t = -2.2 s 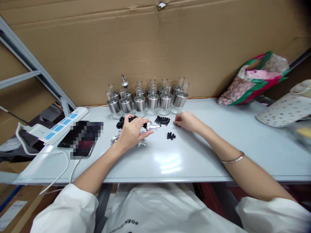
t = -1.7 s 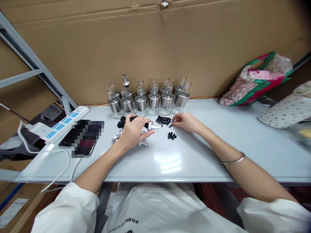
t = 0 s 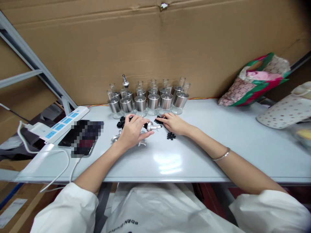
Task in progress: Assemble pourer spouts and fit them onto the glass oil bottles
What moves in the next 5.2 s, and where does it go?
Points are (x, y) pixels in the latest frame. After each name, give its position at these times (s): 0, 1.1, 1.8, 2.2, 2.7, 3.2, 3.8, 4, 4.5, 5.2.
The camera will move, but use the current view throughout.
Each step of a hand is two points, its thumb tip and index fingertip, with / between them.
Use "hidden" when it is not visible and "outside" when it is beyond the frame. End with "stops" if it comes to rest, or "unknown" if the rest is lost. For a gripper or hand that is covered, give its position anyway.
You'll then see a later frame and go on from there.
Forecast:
small black spout cap: hidden hidden hidden (164, 129) (171, 121) (173, 128) (170, 132) hidden hidden hidden
left hand: (154, 131)/(149, 124) (149, 128)/(146, 126) (157, 137)/(156, 127) (149, 129)/(153, 127) stops
right hand: (163, 123)/(156, 119) (161, 132)/(161, 123) (164, 129)/(163, 132) (165, 124)/(166, 135) (171, 120)/(171, 122) (175, 131)/(176, 131) (180, 134)/(170, 136) (179, 137)/(172, 138) (177, 139)/(167, 135) (166, 145)/(162, 137)

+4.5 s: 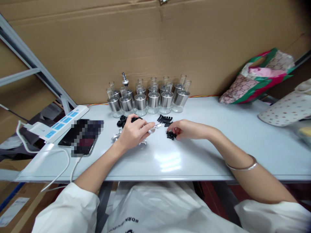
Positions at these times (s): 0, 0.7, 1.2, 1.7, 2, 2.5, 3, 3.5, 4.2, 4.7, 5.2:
right hand: (178, 138)/(167, 134) (167, 143)/(163, 136) (174, 143)/(165, 138) (170, 144)/(166, 142) (176, 143)/(169, 140) (176, 140)/(167, 135) (162, 131)/(156, 133) (173, 128)/(171, 130) (180, 133)/(169, 131) (178, 138)/(168, 135) (171, 143)/(167, 135)

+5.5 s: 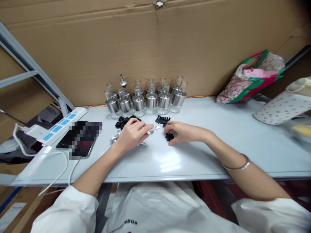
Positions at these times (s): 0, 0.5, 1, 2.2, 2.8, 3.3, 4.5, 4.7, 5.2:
silver metal pourer spout: (152, 130) (152, 130) (152, 131) (153, 131) (153, 131) (153, 132) (153, 130) (153, 130) (160, 140)
left hand: (149, 131)/(151, 127) (150, 131)/(152, 127) (150, 132)/(152, 128) (150, 133)/(153, 129) (149, 133)/(153, 129) (151, 132)/(153, 129) (152, 134)/(152, 127) (156, 139)/(152, 128) (164, 149)/(159, 140)
right hand: (169, 144)/(165, 136) (168, 152)/(163, 140) (175, 143)/(163, 137) (158, 142)/(164, 132) (160, 136)/(164, 134) (163, 133)/(167, 133) (172, 117)/(174, 117) (168, 129)/(167, 121) (162, 139)/(160, 133)

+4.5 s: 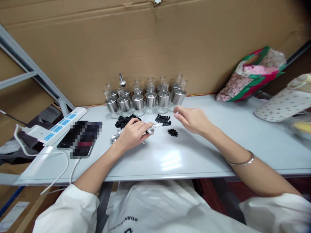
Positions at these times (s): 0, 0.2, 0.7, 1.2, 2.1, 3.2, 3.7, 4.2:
silver metal pourer spout: (152, 129) (152, 129) (159, 139) (161, 134) (162, 133) (158, 137) (160, 135) (162, 135)
black rubber pourer stopper: hidden hidden (156, 141) (155, 133) (155, 131) (153, 135) (154, 134) (157, 134)
left hand: (151, 133)/(152, 126) (156, 138)/(152, 127) (163, 147)/(159, 139) (158, 135)/(154, 137) (156, 131)/(154, 133) (151, 135)/(151, 136) (152, 133)/(150, 136) (155, 133)/(148, 139)
right hand: (172, 116)/(174, 116) (167, 127)/(166, 120) (162, 137)/(160, 132) (162, 135)/(164, 131) (164, 136)/(170, 134) (160, 139)/(166, 145) (161, 140)/(167, 137) (164, 140)/(169, 136)

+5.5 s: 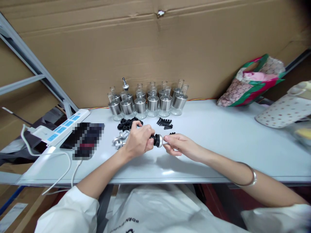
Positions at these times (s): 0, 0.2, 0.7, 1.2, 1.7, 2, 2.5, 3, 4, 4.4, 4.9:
silver metal pourer spout: (162, 141) (161, 139) (165, 130) (164, 132) (151, 134) (133, 135) hidden hidden hidden hidden hidden
black rubber pourer stopper: (156, 140) (155, 138) (138, 121) (117, 123) (118, 123) hidden hidden hidden hidden hidden hidden
glass oil bottle with steel sleeve and pourer: (127, 98) (127, 98) (127, 98) (127, 98) (127, 98) (127, 98) (127, 98) (127, 98) (128, 96) (128, 50) (166, 134)
left hand: (152, 137)/(153, 138) (151, 134)/(152, 137) (130, 114)/(133, 121) (115, 122)/(117, 121) (117, 123)/(121, 122) (120, 122)/(123, 120) (127, 132)/(128, 125) (118, 97)/(116, 91) (126, 81)/(128, 76) (131, 8)/(115, 18) (183, 94)/(169, 90)
right hand: (163, 137)/(170, 150) (163, 138)/(170, 150) (169, 132)/(166, 137) (169, 133)/(163, 134) (155, 134)/(150, 134) (134, 136)/(132, 134) (129, 138)/(129, 137) (141, 107)/(139, 109) (164, 92)/(159, 95) (165, 89)/(167, 75) (167, 155)/(155, 138)

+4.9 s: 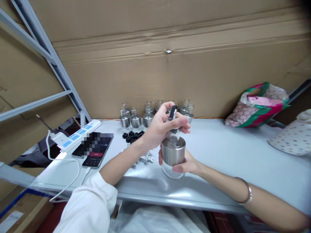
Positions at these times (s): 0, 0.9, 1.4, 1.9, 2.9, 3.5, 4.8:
glass oil bottle with steel sleeve and pourer: (173, 150) (178, 172) (176, 161) (175, 155) (177, 152) (176, 148) (136, 118)
left hand: (188, 118)/(176, 112) (197, 158)/(184, 153) (213, 156)/(187, 150) (203, 138)/(187, 136) (191, 124)/(180, 126) (185, 130)/(179, 130) (139, 108)/(139, 109)
right hand: (174, 171)/(163, 153) (188, 195)/(165, 173) (174, 181)/(163, 167) (167, 170)/(164, 159) (178, 164)/(165, 156) (189, 142)/(167, 145) (180, 133)/(174, 135)

